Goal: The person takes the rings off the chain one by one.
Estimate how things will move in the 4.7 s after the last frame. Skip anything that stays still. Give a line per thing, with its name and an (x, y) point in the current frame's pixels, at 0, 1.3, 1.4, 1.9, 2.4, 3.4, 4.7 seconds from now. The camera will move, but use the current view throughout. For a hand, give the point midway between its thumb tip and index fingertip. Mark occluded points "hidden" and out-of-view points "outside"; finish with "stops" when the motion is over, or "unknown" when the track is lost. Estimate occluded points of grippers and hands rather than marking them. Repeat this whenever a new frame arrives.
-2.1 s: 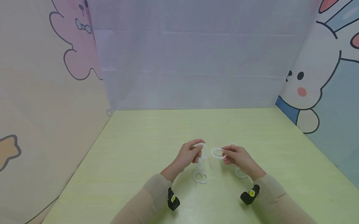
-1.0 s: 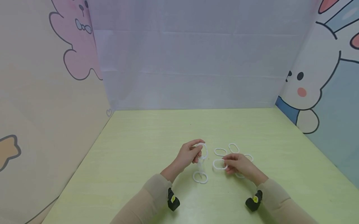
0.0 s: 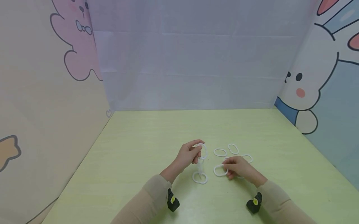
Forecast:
right hand: (222, 166) (222, 170) (222, 170) (222, 164) (221, 157) (217, 147) (207, 146)

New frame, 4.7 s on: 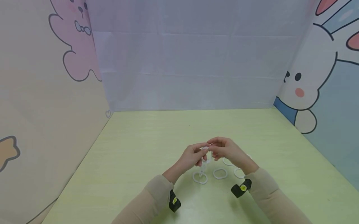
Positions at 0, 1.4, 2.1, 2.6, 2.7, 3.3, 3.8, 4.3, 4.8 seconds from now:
white plastic ring: (206, 153) (210, 147) (212, 144) (211, 144) (211, 145) stops
right hand: (207, 146) (211, 142) (214, 140) (214, 141) (213, 141) (212, 142) stops

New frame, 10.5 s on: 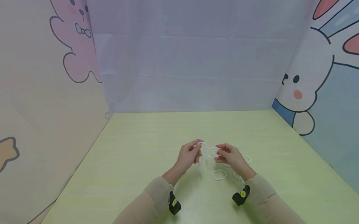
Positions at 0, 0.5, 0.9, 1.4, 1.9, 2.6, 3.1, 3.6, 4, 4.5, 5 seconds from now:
white plastic ring: (214, 152) (214, 156) (214, 159) (215, 162) (215, 163) stops
right hand: (217, 149) (217, 152) (216, 156) (216, 158) (215, 160) (216, 160) (216, 159) (217, 153) (217, 148) (214, 143) (211, 141)

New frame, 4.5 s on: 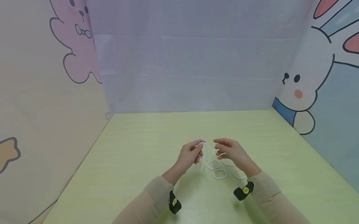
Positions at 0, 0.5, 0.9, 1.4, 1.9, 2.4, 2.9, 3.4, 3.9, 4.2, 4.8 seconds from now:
white plastic ring: hidden hidden hidden (208, 151) (209, 145) (209, 142) (207, 143) (207, 143) stops
left hand: (204, 144) (204, 145) (208, 147) (206, 145) (207, 150) (207, 153) (208, 156) (208, 156) (209, 155) (208, 154) (207, 153)
right hand: (214, 143) (210, 142) (206, 145) (206, 145) (211, 140) (212, 139) (209, 141) (210, 142) stops

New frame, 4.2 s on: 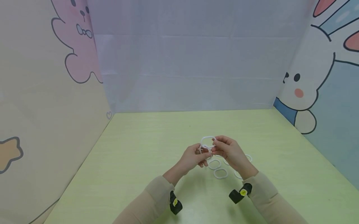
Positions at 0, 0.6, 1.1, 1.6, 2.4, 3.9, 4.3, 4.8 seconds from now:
white plastic ring chain: (205, 152) (204, 153) (204, 152) (203, 152) (198, 152) (192, 148) stops
white plastic ring: (208, 142) (207, 144) (207, 144) (206, 144) (207, 146) (211, 146) (209, 148) (208, 150)
left hand: (210, 153) (208, 151) (208, 152) (207, 151) (203, 151) (197, 147) stops

